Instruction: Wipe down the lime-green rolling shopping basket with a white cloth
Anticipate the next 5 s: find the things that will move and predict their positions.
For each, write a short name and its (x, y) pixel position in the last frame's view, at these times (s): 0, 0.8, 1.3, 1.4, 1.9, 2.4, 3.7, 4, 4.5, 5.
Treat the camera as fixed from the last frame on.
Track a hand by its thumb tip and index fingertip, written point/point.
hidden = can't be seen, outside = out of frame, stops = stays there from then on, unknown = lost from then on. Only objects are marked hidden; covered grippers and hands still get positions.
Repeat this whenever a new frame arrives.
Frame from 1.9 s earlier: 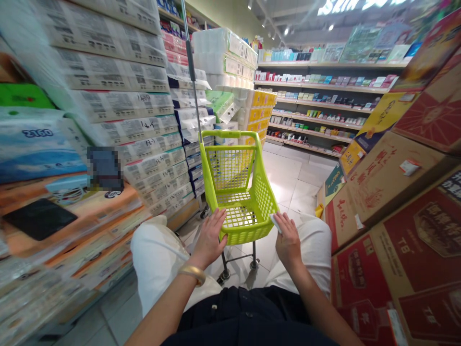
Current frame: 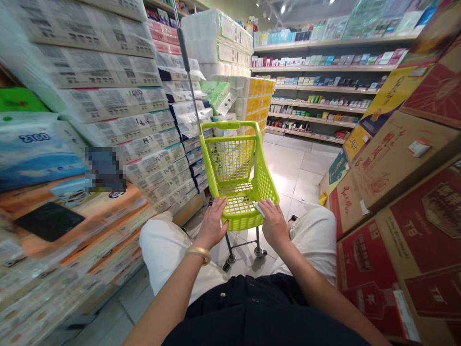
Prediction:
white cloth: (259, 208) (249, 210) (269, 204) (254, 208) (271, 203) (258, 208) (258, 207) (267, 207) (250, 217) (260, 210)
left hand: (225, 220)/(229, 201) (225, 220)/(229, 201) (224, 220)/(228, 201) (224, 220)/(228, 201) (223, 221)/(228, 201) (224, 222)/(228, 202) (224, 222)/(228, 203) (224, 221)/(229, 203) (218, 223)/(224, 204) (236, 233)/(244, 217)
right hand: (267, 218)/(255, 203) (257, 221)/(244, 209) (277, 215)/(265, 201) (263, 219)/(250, 205) (277, 213)/(266, 200) (267, 215)/(253, 206) (264, 211)/(253, 207) (273, 211)/(262, 207) (256, 223)/(244, 213) (266, 221)/(253, 210)

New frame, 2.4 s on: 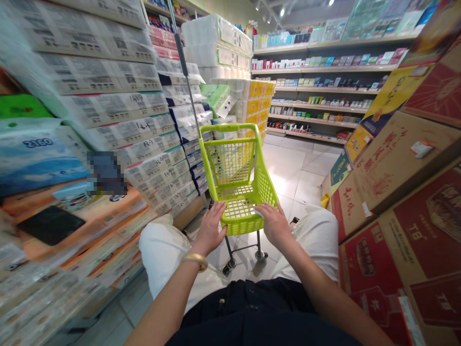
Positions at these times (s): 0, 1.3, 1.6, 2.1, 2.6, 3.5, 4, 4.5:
white cloth: (258, 210) (258, 210) (267, 210) (250, 220) (260, 213) (253, 216) (254, 214) (255, 206)
left hand: (223, 225)/(228, 205) (224, 225)/(228, 206) (224, 224)/(228, 206) (217, 226)/(223, 207) (236, 237)/(244, 220) (231, 235)/(239, 226) (229, 235)/(237, 227) (227, 235)/(234, 228)
right hand: (267, 218)/(253, 209) (264, 214)/(253, 210) (273, 214)/(262, 210) (256, 226)/(244, 216) (265, 224)/(253, 213) (258, 231)/(242, 224) (257, 230)/(242, 223) (259, 218)/(245, 212)

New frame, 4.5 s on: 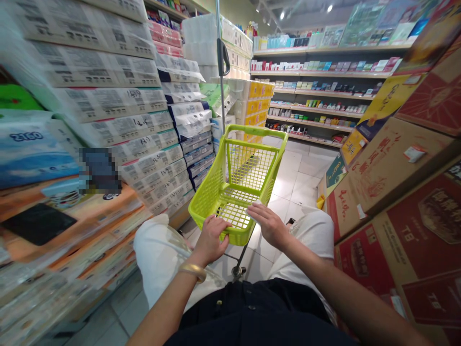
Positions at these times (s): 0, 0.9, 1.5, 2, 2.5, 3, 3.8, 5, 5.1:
white cloth: (254, 207) (251, 209) (251, 207) (247, 214) (249, 209) (253, 199) (248, 212) (253, 215) (253, 214)
left hand: (225, 235)/(232, 229) (224, 235)/(229, 229) (224, 235)/(228, 230) (222, 235)/(227, 230) (221, 235)/(226, 231) (221, 235)/(226, 231) (233, 240)/(233, 230) (233, 243)/(233, 239) (233, 243)/(233, 240)
right hand: (258, 218)/(244, 212) (254, 223)/(240, 217) (257, 217)/(242, 213) (251, 231)/(236, 227) (254, 224)/(238, 218) (259, 209)/(245, 202) (251, 229)/(236, 224) (258, 227)/(251, 206) (261, 224)/(253, 206)

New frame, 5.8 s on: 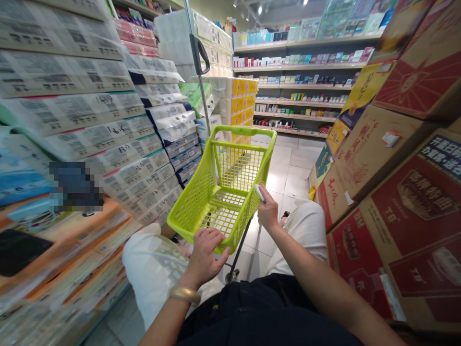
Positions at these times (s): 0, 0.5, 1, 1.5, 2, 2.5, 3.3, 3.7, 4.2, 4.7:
white cloth: (259, 192) (240, 226) (240, 225) (246, 212) (232, 207) (233, 202) (237, 202) (234, 203) (253, 191) (254, 188)
left hand: (228, 248)/(227, 244) (227, 248)/(226, 244) (226, 248)/(225, 245) (226, 248)/(225, 245) (221, 249)/(219, 249) (216, 240)/(216, 238) (214, 232)/(219, 225) (214, 231)/(217, 224) (222, 226)/(220, 225) (220, 229)/(216, 224)
right hand: (262, 201)/(257, 185) (249, 237)/(235, 225) (246, 236)/(234, 223) (254, 219)/(241, 211) (240, 218)/(224, 216) (236, 215)/(222, 211) (242, 213)/(228, 209) (237, 216)/(223, 211) (257, 202)/(244, 191) (259, 199)/(245, 188)

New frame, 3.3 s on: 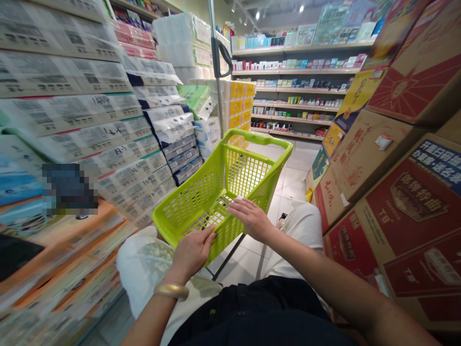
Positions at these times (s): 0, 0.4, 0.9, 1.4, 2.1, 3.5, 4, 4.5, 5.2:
white cloth: (234, 204) (231, 205) (250, 193) (252, 190) (225, 209) (221, 205) (226, 204) (225, 205) (238, 198)
left hand: (212, 234)/(216, 227) (211, 234)/(214, 226) (219, 228)/(218, 227) (217, 231)/(213, 227) (197, 235)/(205, 225) unknown
right hand: (239, 215)/(226, 211) (234, 218)/(220, 213) (255, 203)/(241, 193) (256, 201)/(243, 190) (230, 223)/(214, 217) (235, 215)/(218, 210) (237, 212)/(220, 207) (235, 214)/(219, 209) (245, 208)/(229, 202)

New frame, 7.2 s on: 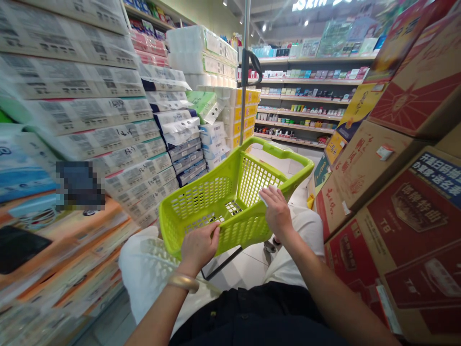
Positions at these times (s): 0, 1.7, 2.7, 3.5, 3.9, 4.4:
white cloth: (266, 193) (264, 194) (274, 205) (276, 202) (269, 201) (256, 206)
right hand: (269, 205)/(255, 194) (268, 205)/(253, 195) (279, 212)/(268, 198) (281, 205)/(269, 199) (275, 208)/(263, 202) (263, 215)/(248, 207)

